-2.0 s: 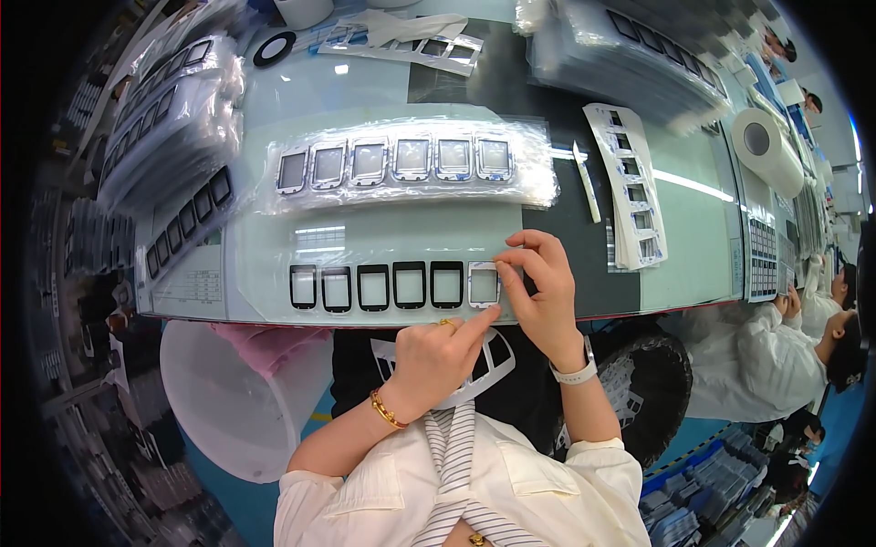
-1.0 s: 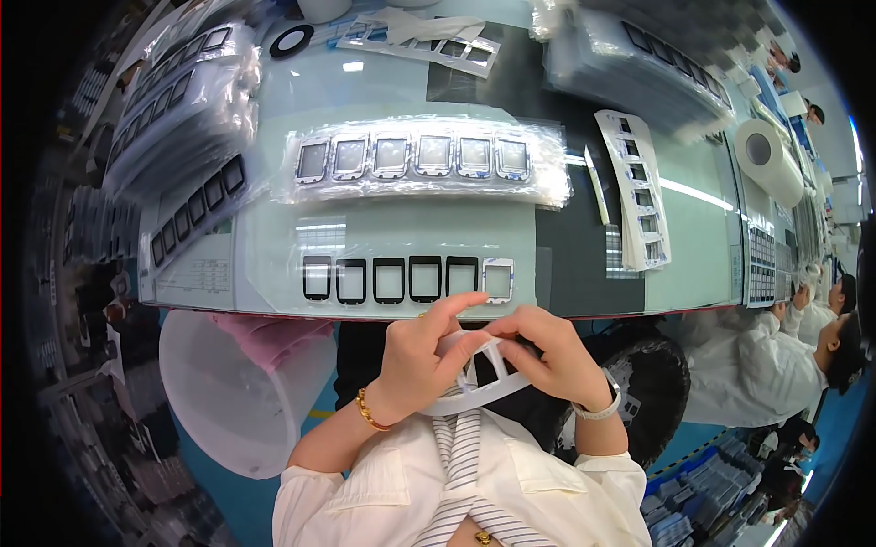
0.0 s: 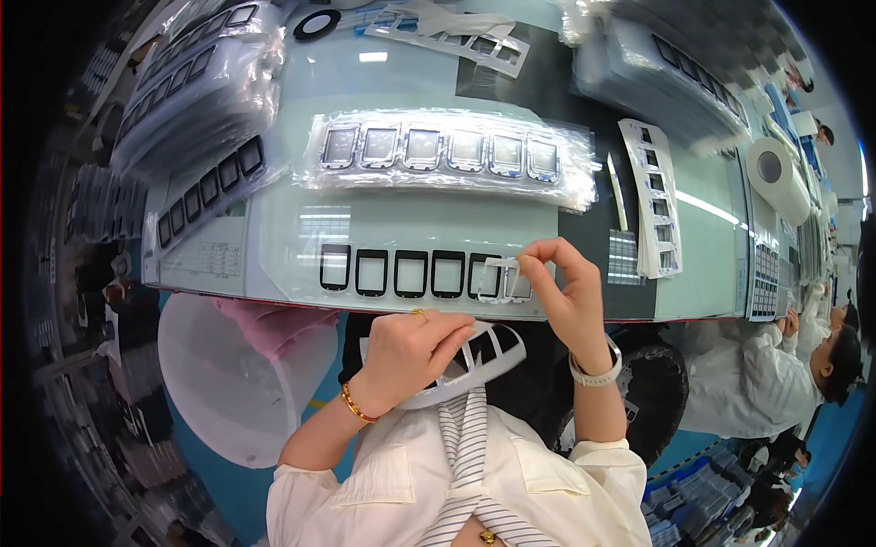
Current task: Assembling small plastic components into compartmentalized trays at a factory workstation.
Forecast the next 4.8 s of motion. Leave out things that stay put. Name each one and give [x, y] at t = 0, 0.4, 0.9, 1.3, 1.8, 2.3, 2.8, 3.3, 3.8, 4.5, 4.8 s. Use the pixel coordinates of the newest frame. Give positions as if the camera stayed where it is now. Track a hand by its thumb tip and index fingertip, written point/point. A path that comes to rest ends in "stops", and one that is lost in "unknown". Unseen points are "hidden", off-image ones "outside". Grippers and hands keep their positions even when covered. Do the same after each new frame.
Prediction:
white sticker backing strip: [452, 364] [449, 361] [452, 361] [456, 361] [471, 364] [479, 357] [483, 359] [469, 379] [455, 378] [442, 354] [443, 354]
white adhesive frame: [501, 279] [484, 278] stops
white adhesive frame: hidden hidden hidden hidden hidden hidden hidden [481, 357] [469, 361] [451, 276] [448, 275]
left hand: [464, 330]/[463, 323] [466, 323]/[470, 310] [465, 324]/[470, 308] [473, 326]/[480, 312] [482, 325]/[498, 301] [481, 320]/[494, 303] [486, 322]/[493, 302] [475, 354]/[476, 320] [457, 343]/[453, 340] [432, 321]/[434, 308] [435, 320]/[437, 306]
right hand: [526, 264]/[527, 265] [508, 262]/[511, 260] [507, 261]/[509, 259] [507, 262]/[510, 260] [507, 263]/[509, 261] [509, 262]/[512, 256] [504, 258]/[504, 248] [509, 351]/[501, 337] [487, 350]/[488, 342] [474, 260]/[476, 256] [472, 258]/[474, 254]

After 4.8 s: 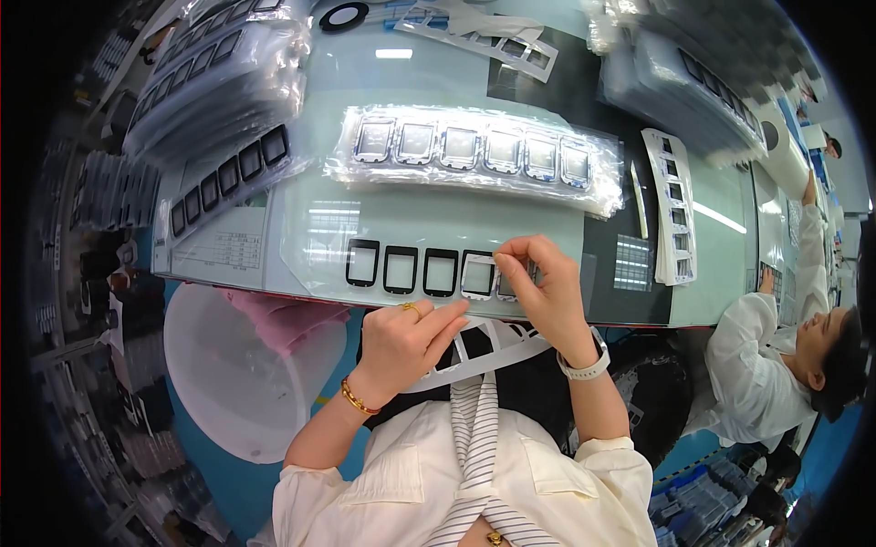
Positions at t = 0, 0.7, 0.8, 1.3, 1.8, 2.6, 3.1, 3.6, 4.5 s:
white sticker backing strip: [468, 354] [468, 354] [468, 354] [474, 357] [474, 360] [476, 358] [462, 371] [438, 372] [435, 350]
white adhesive frame: hidden hidden hidden hidden hidden hidden [472, 354] [448, 355] [444, 276]
left hand: [461, 320]/[464, 305] [458, 317]/[464, 297] [458, 317]/[466, 297] [475, 320]/[483, 301] [477, 315]/[484, 302] [478, 317]/[483, 306] [457, 346]/[454, 329] [430, 333]/[425, 333] [427, 318]/[427, 304]
right hand: [500, 259]/[502, 255] [499, 261]/[501, 255] [499, 261]/[501, 255] [500, 262]/[501, 257] [499, 256]/[502, 247] [503, 271]/[476, 253] [502, 348]/[493, 337] [472, 343]/[469, 338] [469, 260]/[469, 256]

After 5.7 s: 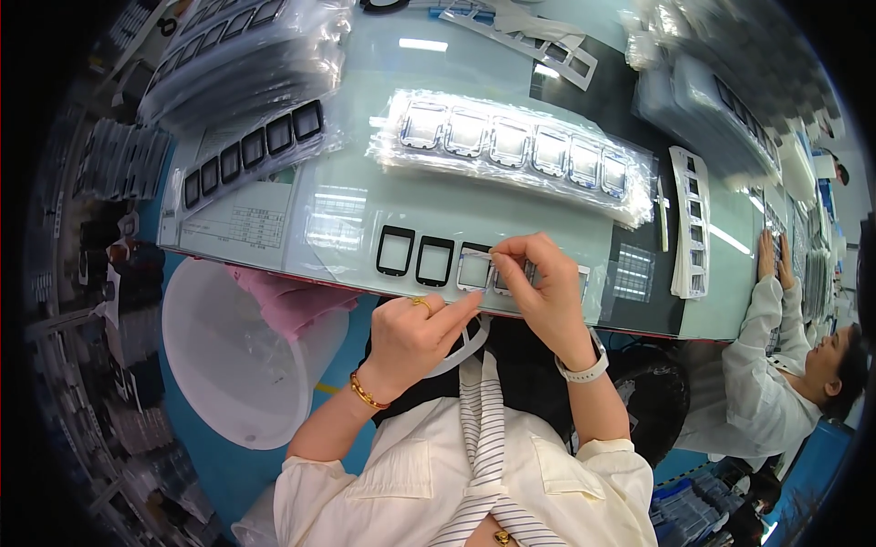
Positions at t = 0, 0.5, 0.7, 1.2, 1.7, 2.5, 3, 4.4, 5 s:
white sticker backing strip: [463, 349] [465, 350] [466, 350] [467, 350] [475, 350] [453, 352] [436, 340] [435, 344] [433, 336]
white adhesive frame: hidden hidden hidden hidden [474, 342] [453, 343] [439, 262] stops
left hand: [466, 311]/[473, 295] [474, 310]/[482, 298] [474, 309]/[482, 297] [473, 310]/[480, 297] [457, 338]/[460, 315] [438, 315]/[440, 311] [419, 309]/[424, 295] [433, 309]/[446, 290] [419, 300]/[431, 284]
right hand: [498, 259]/[499, 253] [500, 252]/[502, 247] [498, 249]/[499, 242] [522, 268]/[501, 249] [501, 334]/[494, 321] [474, 324]/[469, 318] [466, 243]/[469, 240] [463, 247]/[464, 239] [450, 257]/[451, 239]

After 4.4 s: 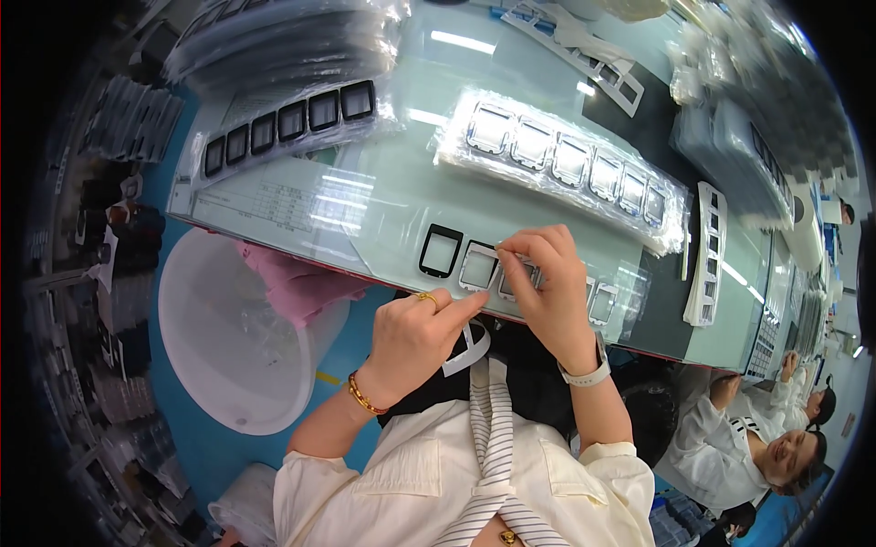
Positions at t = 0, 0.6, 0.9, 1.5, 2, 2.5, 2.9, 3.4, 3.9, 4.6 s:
white sticker backing strip: [465, 349] [463, 339] [428, 348] [471, 351] [433, 346] [402, 366] [391, 348] [396, 348] [404, 347] [412, 345]
white adhesive frame: hidden hidden hidden [490, 353] [486, 362] [465, 256] [436, 251] stops
left hand: [466, 313]/[483, 295] [453, 302]/[468, 287] [453, 299]/[462, 280] [463, 324]/[463, 321] [385, 311]/[385, 324] [400, 314]/[400, 311] [418, 301]/[424, 285] [420, 300]/[427, 282] [423, 300]/[432, 279] [423, 296]/[436, 278]
right hand: [506, 255]/[508, 247] [490, 263]/[494, 245] [480, 322]/[482, 283] [495, 349]/[499, 344] [480, 333]/[488, 327] [494, 237]/[492, 233] [470, 238]/[472, 233] stops

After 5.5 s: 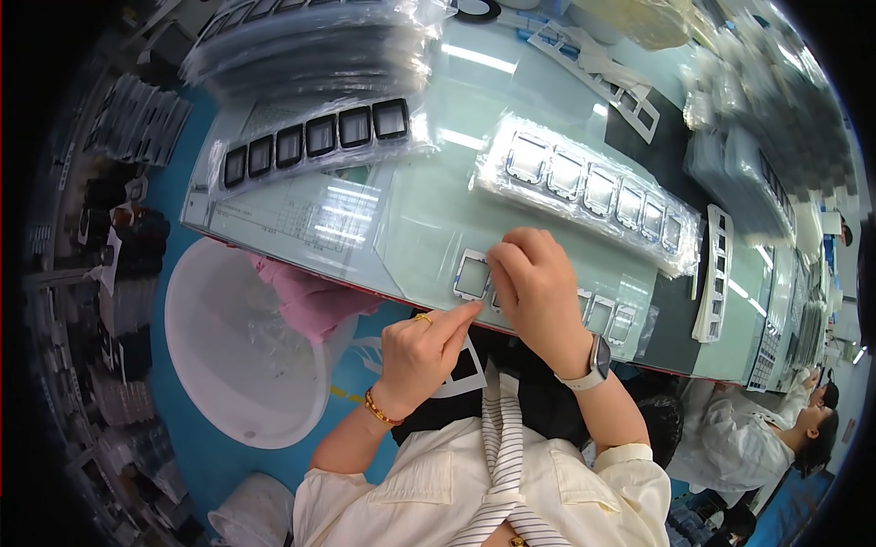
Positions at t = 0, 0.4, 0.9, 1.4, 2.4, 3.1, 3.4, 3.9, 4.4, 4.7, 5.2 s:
white sticker backing strip: [452, 369] [452, 365] [596, 403] [646, 447] hidden hidden hidden hidden hidden hidden hidden
clear film strip with six screen frames: [554, 304] [554, 304] [554, 304] [554, 304] [554, 304] [554, 304] [554, 304] [554, 304] [568, 309] [630, 224] [603, 193]
white adhesive frame: [600, 316] [600, 316] [600, 316] [600, 316] [600, 316] [600, 316] [600, 316] [600, 316] [602, 322] [676, 253] [644, 213]
white adhesive frame: [575, 309] [575, 309] [575, 309] [575, 309] [575, 309] [575, 309] [575, 309] [575, 309] [582, 313] [648, 236] [619, 200]
white adhesive frame: [546, 301] [546, 301] [546, 301] [546, 301] [546, 301] [546, 301] [546, 301] [546, 301] [555, 307] [615, 218] [589, 186]
white adhesive frame: [509, 290] [509, 290] [509, 290] [509, 290] [509, 290] [509, 290] [509, 290] [509, 290] [525, 298] [580, 199] [554, 172]
white adhesive frame: [472, 276] [472, 276] [472, 276] [472, 276] [472, 276] [472, 276] [472, 276] [472, 276] [496, 284] [543, 179] [517, 156]
clear protective cover film: hidden hidden hidden [214, 225] [548, 280] [575, 283] [571, 290] [543, 300] [572, 311] [633, 226] [605, 193]
left hand: [462, 318]/[475, 304] [460, 314]/[473, 300] [516, 374]/[511, 340] [234, 224]/[231, 225] [372, 289]/[381, 260] [426, 278]/[438, 259] [454, 286]/[465, 278] [467, 296]/[469, 235] [453, 294]/[457, 217] [482, 200]/[471, 149] [477, 142]/[475, 104]
right hand: [496, 264]/[494, 252] [521, 282]/[499, 256] [580, 416]/[587, 397] [651, 429]/[671, 417] [653, 271]/[668, 275] [686, 315]/[688, 312] [669, 310]/[661, 298] [583, 339]/[617, 290] [655, 347]/[659, 352] [705, 283]/[701, 290] [666, 229]/[659, 236]

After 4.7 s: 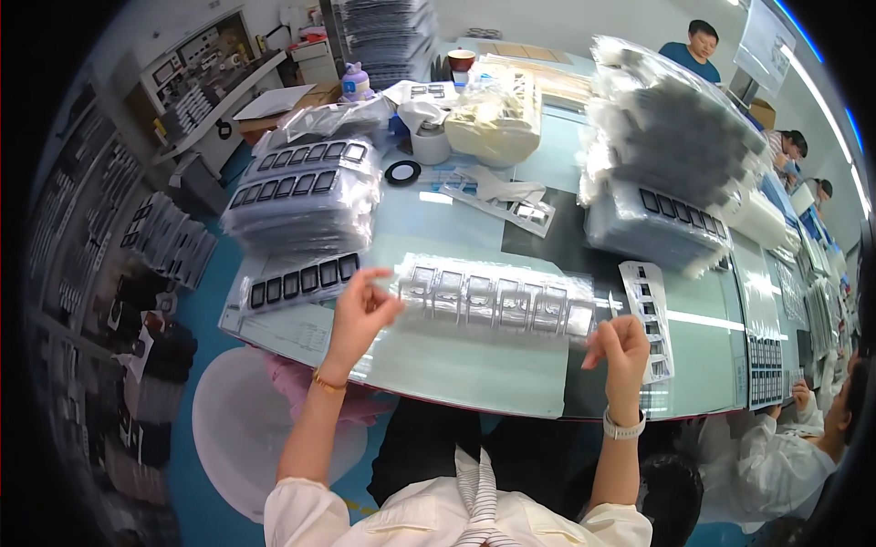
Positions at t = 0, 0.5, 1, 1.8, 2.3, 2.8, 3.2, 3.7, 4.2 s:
white adhesive frame: [550, 310] [531, 292] stops
white adhesive frame: [513, 305] [504, 289] stops
clear film strip with six black frames: [302, 280] [302, 280] [301, 283] [310, 281] [325, 304] [501, 365] stops
clear protective cover film: hidden hidden [301, 283] [307, 282] [316, 305] [462, 370] [456, 371] [457, 371] [468, 375]
left hand: [403, 310]/[394, 279] [404, 274]/[399, 249] [352, 290]/[343, 262] [334, 300]/[327, 262] [344, 313]/[343, 303] [514, 372]/[521, 350] [532, 404]/[540, 392] [535, 402]/[538, 396] [527, 378]/[529, 380]
right hand: [603, 326]/[603, 333] [577, 299]/[575, 307] [558, 377]/[559, 383] [538, 380]/[541, 382] [530, 387]/[533, 388] [553, 398]/[554, 391] [547, 406]/[550, 400] [547, 403]/[552, 400] [571, 409]/[579, 397]

